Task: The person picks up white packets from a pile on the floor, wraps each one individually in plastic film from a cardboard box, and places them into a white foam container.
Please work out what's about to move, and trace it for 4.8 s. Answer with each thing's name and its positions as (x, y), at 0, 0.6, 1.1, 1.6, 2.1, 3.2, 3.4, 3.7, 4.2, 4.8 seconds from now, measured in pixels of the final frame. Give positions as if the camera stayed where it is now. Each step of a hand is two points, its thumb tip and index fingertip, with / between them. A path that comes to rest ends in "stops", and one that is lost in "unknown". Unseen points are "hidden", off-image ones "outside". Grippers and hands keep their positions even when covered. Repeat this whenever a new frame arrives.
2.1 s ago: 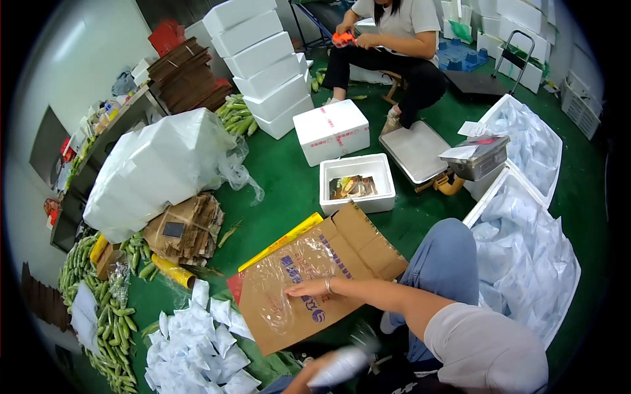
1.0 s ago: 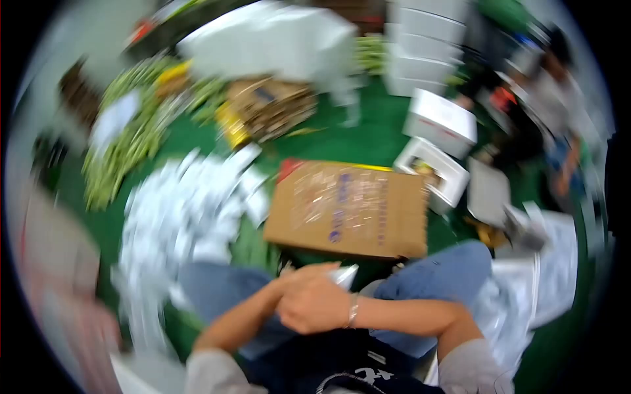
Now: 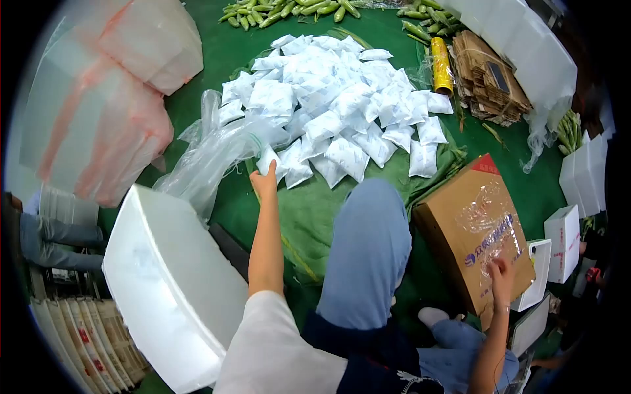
white packet: (268, 162) (303, 163) (514, 235) (502, 229) (506, 239) (502, 255) (488, 257) (428, 307) (501, 287) (478, 302)
clear plastic film: (490, 231) (489, 230) (524, 240) (511, 217) (513, 221) (514, 220) (511, 225) (506, 236) (534, 272) (534, 272)
left hand: (270, 161)/(252, 169) (302, 165)/(303, 162) (501, 234)/(533, 225) (497, 213)/(492, 213) (486, 229)/(515, 232) (498, 256)/(503, 237) (500, 255)/(494, 244) (445, 306)/(425, 315) (515, 258)/(501, 280) (495, 282)/(487, 290)
right hand: (492, 264)/(492, 263) (476, 273)/(476, 273) (499, 250)/(527, 226) (490, 252)/(515, 239) (494, 258)/(506, 258) (514, 233)/(499, 231) (505, 230)/(490, 232) (490, 240)/(489, 226) (526, 279)/(519, 272) (466, 317)/(485, 301)

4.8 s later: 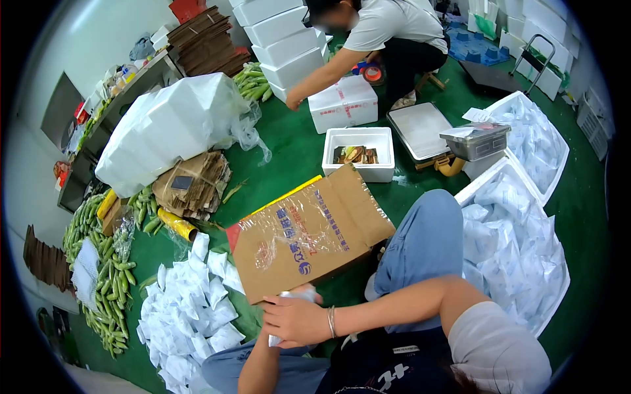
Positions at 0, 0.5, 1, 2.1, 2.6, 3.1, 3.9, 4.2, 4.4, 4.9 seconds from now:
white packet: (291, 310) (302, 303) (302, 292) (277, 295) (282, 294) (284, 294) stops
left hand: (289, 278)/(307, 276) (297, 295)/(287, 272) (277, 289)/(305, 281) (243, 295)/(247, 291) (251, 295)/(252, 291) (253, 293)/(253, 289) (257, 294)/(258, 290) stops
right hand: (279, 341)/(267, 324) (281, 269)/(279, 252) (294, 250)/(295, 252) (296, 304)/(286, 277) (300, 303)/(291, 279) stops

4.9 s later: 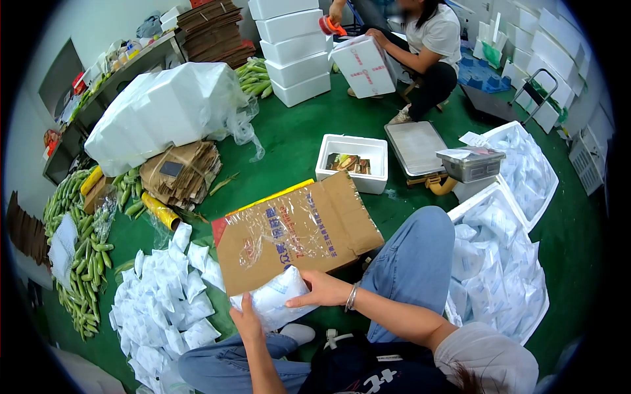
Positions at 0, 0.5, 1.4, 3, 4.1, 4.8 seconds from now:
white packet: hidden hidden hidden hidden (204, 333) (148, 365)

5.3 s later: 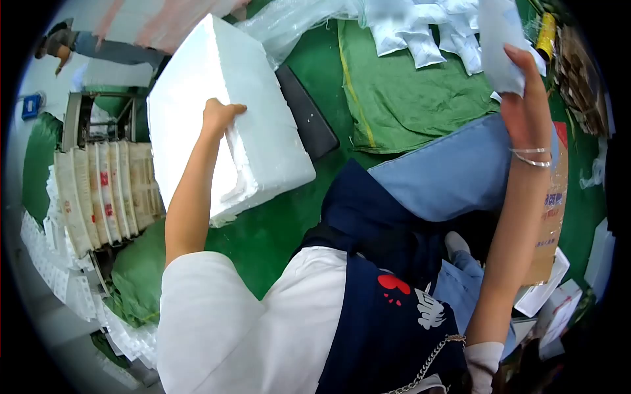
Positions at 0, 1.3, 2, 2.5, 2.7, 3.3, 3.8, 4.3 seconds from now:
white packet: (503, 44) (568, 251) (554, 204) (560, 219) (552, 223) (545, 217) (527, 211) (527, 211)
large white foam container: (225, 123) (310, 125) stops
clear plastic film: (543, 200) (543, 200) (543, 200) (552, 232) (556, 207) (551, 202) (546, 190) (541, 197)
left hand: (243, 111)/(224, 111) (554, 133)/(557, 114) (551, 201)/(565, 207) (548, 205)/(564, 212) (554, 224)/(558, 215) (549, 212)/(564, 209) (543, 214)/(531, 210) (522, 203)/(502, 213)
right hand: (514, 54)/(499, 44) (557, 242)/(564, 260) (540, 212)/(561, 203) (555, 265)/(555, 262) (563, 240)/(565, 237) (538, 222)/(535, 214) (553, 200)/(548, 188) (561, 240)/(556, 220)

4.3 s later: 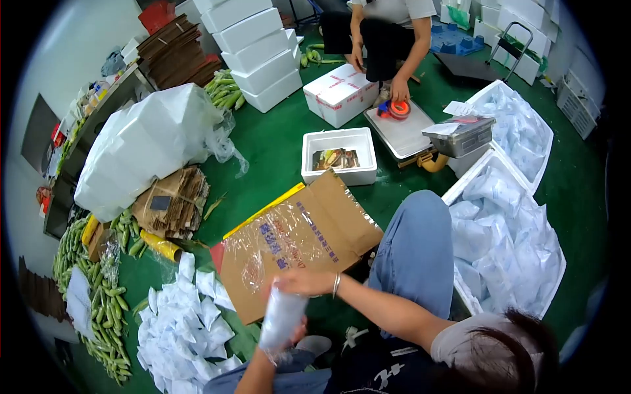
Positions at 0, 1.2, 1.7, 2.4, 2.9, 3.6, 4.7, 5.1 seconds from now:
white packet: (282, 317) (238, 331) hidden hidden hidden hidden hidden hidden
white packet: hidden hidden hidden (195, 363) (161, 356) (255, 226) (259, 226) (266, 262)
clear plastic film: (276, 241) (276, 241) (263, 254) (279, 246) (273, 240) (264, 242) (286, 226) (266, 242)
left hand: (284, 308)/(305, 317) (250, 375)/(240, 368) unknown
right hand: (269, 279)/(264, 286) (235, 381)/(217, 376) (228, 269)/(229, 270) (284, 283)/(286, 280) (272, 288)/(272, 279) (270, 240)/(266, 213) (309, 232)/(307, 227) (261, 233)/(260, 225)

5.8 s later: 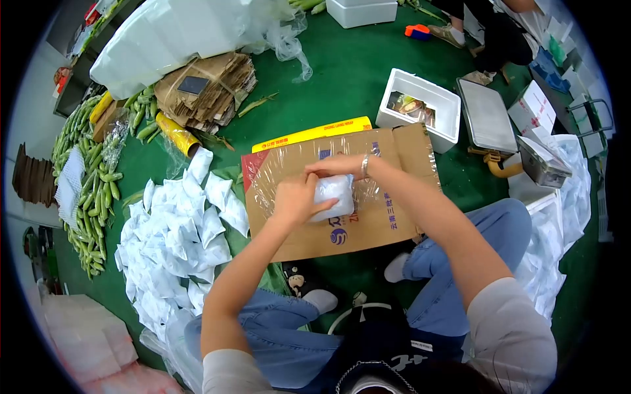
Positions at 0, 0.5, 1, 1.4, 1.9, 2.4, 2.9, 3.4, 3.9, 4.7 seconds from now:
white packet: (333, 196) (348, 311) (355, 254) (320, 298) (337, 315) (231, 350) outside hidden hidden hidden
white packet: hidden hidden hidden hidden hidden hidden hidden (189, 299) (185, 281) (316, 172)
clear plastic film: (301, 167) (312, 184) (344, 192) (344, 192) (344, 192) (344, 192) (310, 203) (310, 185) (268, 221) (299, 175)
left hand: (334, 201)/(316, 181) (370, 293)/(365, 304) (347, 265)/(353, 251) (307, 256)/(333, 250) (341, 337)/(317, 303) (234, 369)/(206, 351) unknown
right hand: (310, 179)/(312, 189) (314, 207)/(306, 194) (370, 202)/(357, 201) (335, 336)/(317, 317) (302, 315)/(302, 302) outside/(260, 390) (287, 226)/(284, 231) (324, 232)/(327, 234) (263, 271)/(243, 245) (336, 198)/(334, 154)

